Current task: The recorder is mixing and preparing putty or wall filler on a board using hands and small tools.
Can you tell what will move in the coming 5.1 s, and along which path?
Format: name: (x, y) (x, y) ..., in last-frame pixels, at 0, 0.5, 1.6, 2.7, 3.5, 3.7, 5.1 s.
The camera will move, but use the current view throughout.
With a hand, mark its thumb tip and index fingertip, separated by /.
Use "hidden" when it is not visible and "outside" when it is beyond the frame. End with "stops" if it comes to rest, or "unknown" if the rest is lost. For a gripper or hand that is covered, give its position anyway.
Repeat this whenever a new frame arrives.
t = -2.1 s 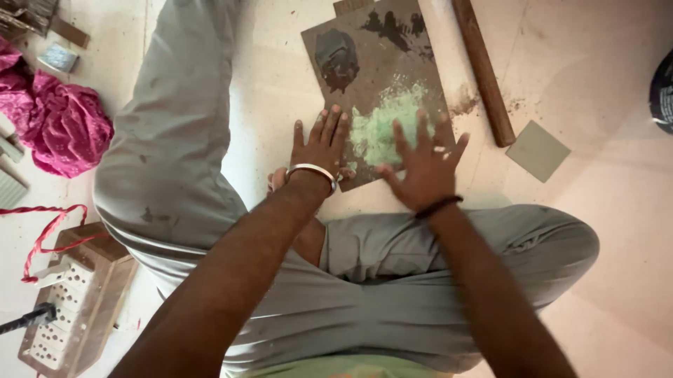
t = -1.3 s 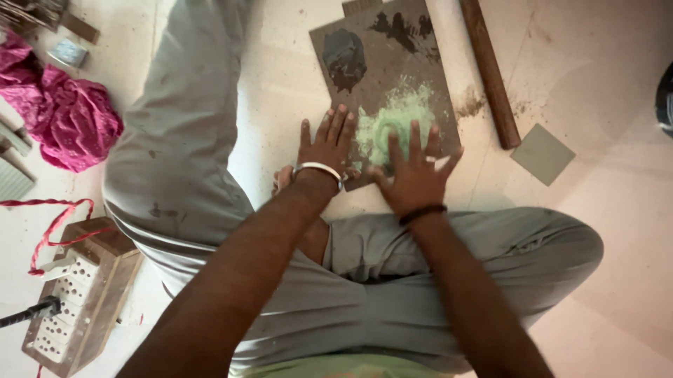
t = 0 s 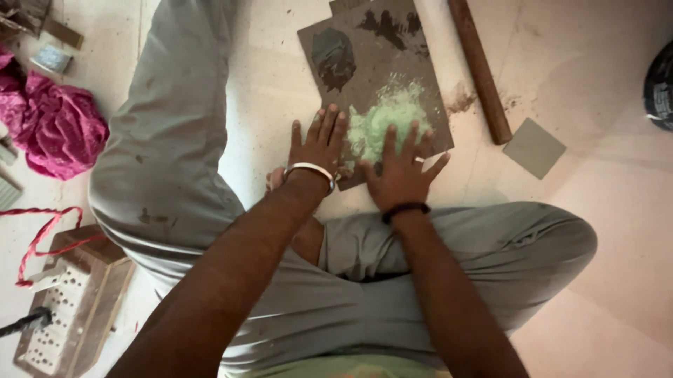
right hand: (361, 162)/(394, 126) (368, 146)/(404, 117) (383, 193)/(380, 148) (346, 139)/(379, 108) (365, 168)/(390, 135) (380, 155)/(412, 127) (350, 185)/(371, 152)

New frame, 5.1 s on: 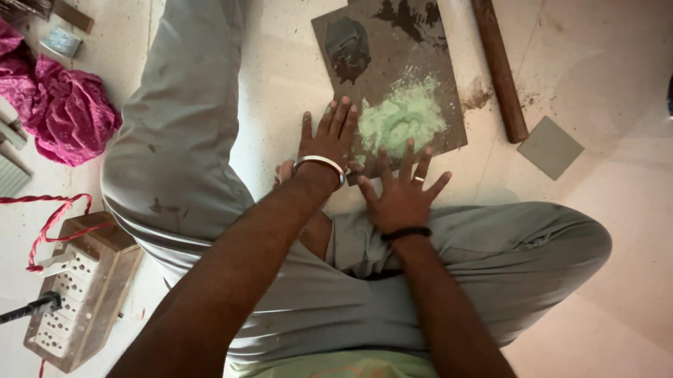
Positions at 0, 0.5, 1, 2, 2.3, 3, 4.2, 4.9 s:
small grey-green scraper card: (550, 148) (550, 148) (550, 148) (550, 148) (550, 148) (550, 148) (455, 109) (459, 111)
right hand: (360, 181)/(383, 147) (362, 167)/(381, 135) (366, 155)/(388, 120) (387, 167)/(414, 131) (391, 153)/(422, 119) (486, 136)/(490, 137) (456, 107)/(484, 79) (460, 114)/(481, 95)

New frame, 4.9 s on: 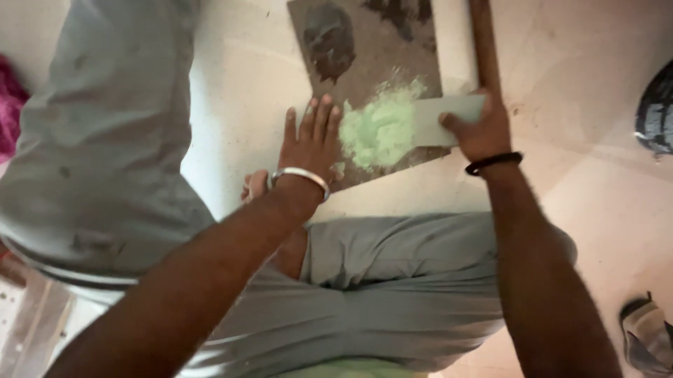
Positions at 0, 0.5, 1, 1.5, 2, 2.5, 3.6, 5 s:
small grey-green scraper card: (447, 121) (445, 125) (421, 128) (432, 166) (412, 166) (384, 165) (361, 179) (375, 149)
pale green putty powder: (380, 128) (380, 126) (376, 126) (384, 121) (381, 121) (378, 123) (379, 139) (360, 141)
left hand: (339, 175)/(334, 107) (340, 174)/(335, 107) (342, 175)/(335, 106) (339, 170)/(335, 103) (339, 169)/(332, 103) (332, 162)/(334, 101) (322, 154)/(328, 113) (320, 188)/(311, 99)
right hand: (443, 120)/(466, 101) (437, 123)/(460, 108) (420, 127)/(442, 113) (433, 158)/(453, 157) (414, 157)/(439, 156) (393, 188)/(404, 171) (353, 190)/(353, 158) (373, 142)/(377, 129)

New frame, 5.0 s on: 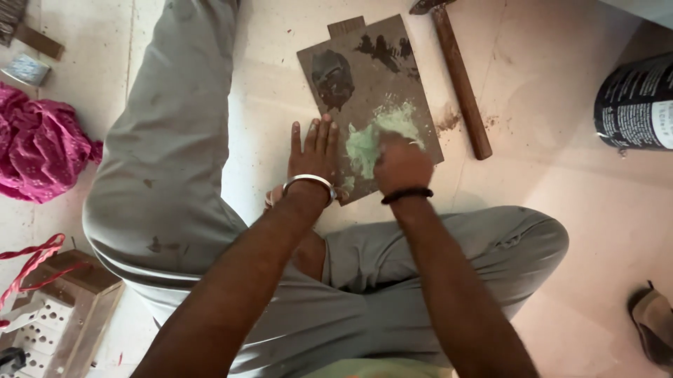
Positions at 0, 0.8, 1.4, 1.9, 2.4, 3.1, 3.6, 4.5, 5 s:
small grey-green scraper card: (391, 145) (434, 152) (570, 212) outside outside outside hidden hidden hidden
black plastic putty bucket: (636, 105) (636, 105) (636, 105) (636, 105) (598, 135) (599, 151) (584, 164) (589, 162) (590, 162)
pale green putty powder: (379, 140) (439, 157) outside stops
left hand: (342, 198)/(332, 123) (324, 160)/(332, 117) (308, 200)/(293, 167) unknown
right hand: (385, 155)/(388, 145) (408, 149)/(399, 133) (517, 194)/(518, 193) outside (615, 197)/(599, 183) (670, 176)/outside (656, 178)/outside outside outside

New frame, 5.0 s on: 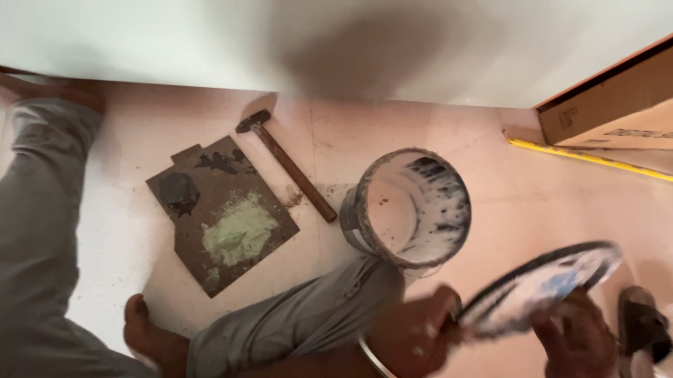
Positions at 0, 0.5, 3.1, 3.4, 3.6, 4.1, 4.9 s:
small grey-green scraper card: hidden hidden hidden (204, 343) (226, 353) (233, 354) (227, 353)
round paint-stained bucket lid: (538, 290) (458, 365) hidden outside stops
left hand: (452, 320)/(441, 308) outside (69, 354)/(78, 326) (214, 330)/(242, 325) (241, 339)/(259, 332) (253, 335)/(264, 332) (238, 359)/(241, 338)
right hand: (531, 317)/(542, 305) (462, 372)/(469, 371) (326, 305)/(325, 305) (273, 329)/(281, 322) (280, 335)/(287, 322) (274, 338)/(284, 324) (291, 336)/(293, 331)

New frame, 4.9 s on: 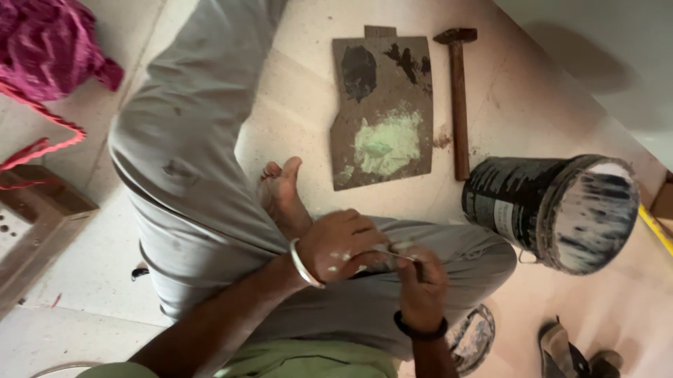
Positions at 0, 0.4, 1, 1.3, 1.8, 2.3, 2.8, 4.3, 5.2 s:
small grey-green scraper card: (393, 255) (399, 260) (384, 257) (371, 269) (367, 249) (368, 238) (362, 243) (347, 271) (346, 273)
left hand: (383, 262)/(383, 244) (388, 271)/(378, 262) (379, 254)/(375, 255) (376, 256)/(373, 258) (371, 230)/(370, 233) (373, 218)/(362, 224) (373, 221)/(363, 228) (342, 257)/(349, 248) (340, 259)/(349, 246)
right hand: (399, 260)/(398, 255) (410, 267)/(408, 263) (381, 260)/(382, 258) (375, 261)/(378, 274) (381, 232)/(383, 241) (368, 227)/(373, 238) (370, 226)/(372, 237) (361, 256)/(365, 258) (358, 257)/(363, 256)

